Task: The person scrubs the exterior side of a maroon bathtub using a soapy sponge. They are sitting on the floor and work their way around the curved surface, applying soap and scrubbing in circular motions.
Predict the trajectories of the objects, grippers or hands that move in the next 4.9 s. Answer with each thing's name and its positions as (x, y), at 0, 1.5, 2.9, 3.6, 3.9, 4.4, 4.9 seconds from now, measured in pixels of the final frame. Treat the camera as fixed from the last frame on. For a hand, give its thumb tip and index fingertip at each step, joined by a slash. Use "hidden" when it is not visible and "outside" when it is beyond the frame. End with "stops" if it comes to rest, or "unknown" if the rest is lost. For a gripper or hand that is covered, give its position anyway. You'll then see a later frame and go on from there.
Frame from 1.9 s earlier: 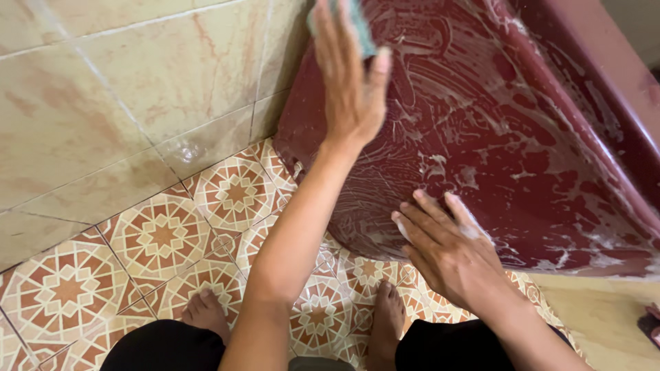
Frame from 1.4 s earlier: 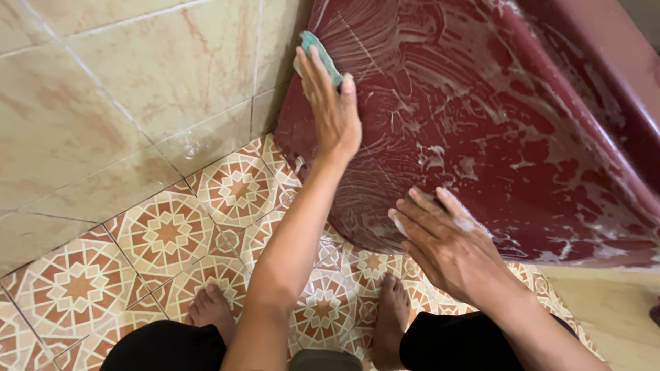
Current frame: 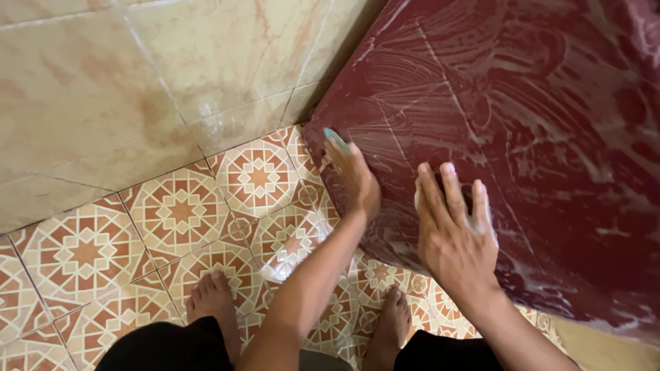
green scouring sponge: (334, 140) (364, 100) (306, 118) (410, 87) (334, 124) hidden hidden
left hand: (354, 150)/(330, 140) (383, 124)/(353, 90) (311, 107)/(305, 116) (441, 134)/(413, 80) (353, 124)/(327, 118) (309, 121)/(317, 129) (310, 113)/(313, 119)
right hand: (427, 218)/(420, 182) (428, 218)/(418, 186) (422, 230)/(410, 194) (461, 252)/(451, 216) (459, 256)/(446, 220) (468, 263)/(427, 221) (467, 268)/(410, 227)

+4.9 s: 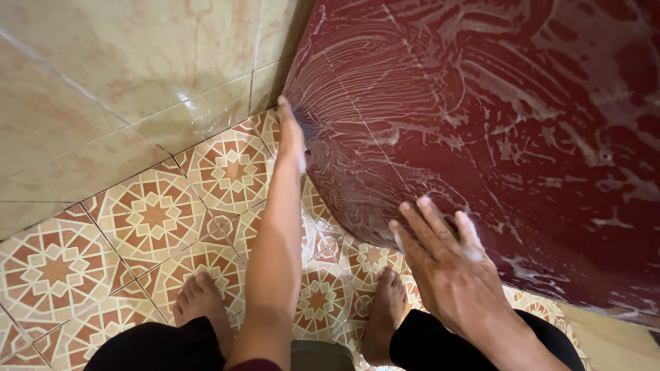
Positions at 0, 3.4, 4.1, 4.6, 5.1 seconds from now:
green scouring sponge: hidden hidden (375, 4) (337, 61) (299, 102)
left hand: (279, 98)/(285, 102) outside (418, 51)/outside (363, 89)/(325, 50) (306, 90)/(296, 105)
right hand: (455, 258)/(392, 220) (450, 252)/(448, 202) (444, 257)/(441, 212) (435, 260)/(432, 216) (437, 268)/(430, 215)

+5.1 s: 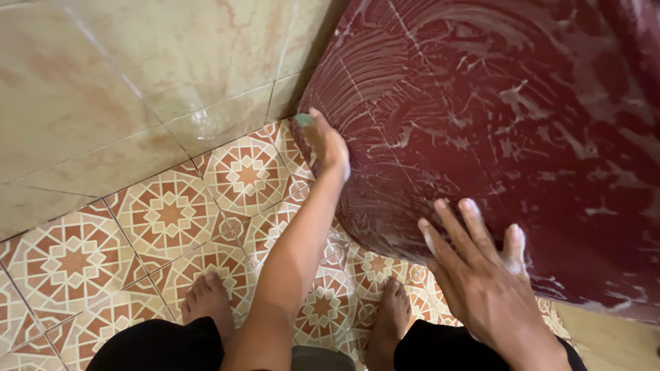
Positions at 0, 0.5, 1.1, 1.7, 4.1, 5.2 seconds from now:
green scouring sponge: (304, 122) hidden hidden (315, 71) hidden (415, 29)
left hand: (311, 111)/(301, 125) (282, 110)/(290, 120) (288, 97)/(287, 110) (332, 72)/(304, 65) unknown
right hand: (433, 268)/(425, 218) (432, 272)/(419, 221) (426, 270)/(412, 220) (416, 268)/(410, 227) (439, 258)/(433, 218) (438, 263)/(431, 221)

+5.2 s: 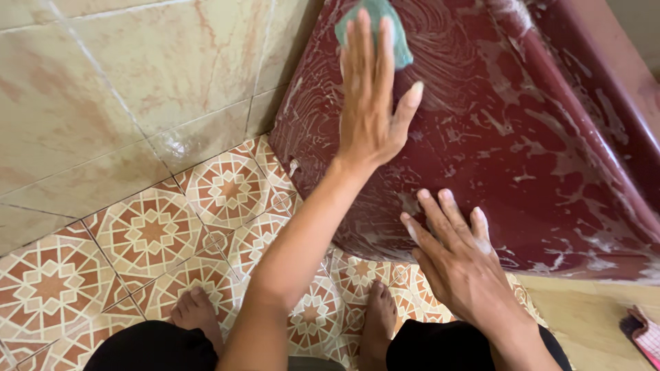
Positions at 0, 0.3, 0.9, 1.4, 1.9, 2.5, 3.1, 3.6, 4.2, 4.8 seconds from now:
green scouring sponge: (374, 36) (480, 72) (442, 109) (405, 42) (357, 92) (335, 110) (319, 137) (336, 152) (329, 130) (309, 178)
left hand: (425, 94)/(389, 29) (484, 158)/(490, 89) (467, 164)/(466, 108) (440, 111)/(430, 52) (393, 141)/(368, 97) (367, 143)/(344, 103) (348, 157)/(320, 128) (363, 174)/(337, 144) (351, 152)/(326, 124) (322, 184)/(303, 177)
right hand: (417, 254)/(408, 215) (431, 245)/(425, 208) (432, 247)/(426, 211) (437, 239)/(435, 203) (438, 237)/(434, 203) (436, 236)/(428, 202) (432, 238)/(423, 205) (406, 204)/(400, 171) (376, 200)/(368, 166) (390, 222)/(383, 188)

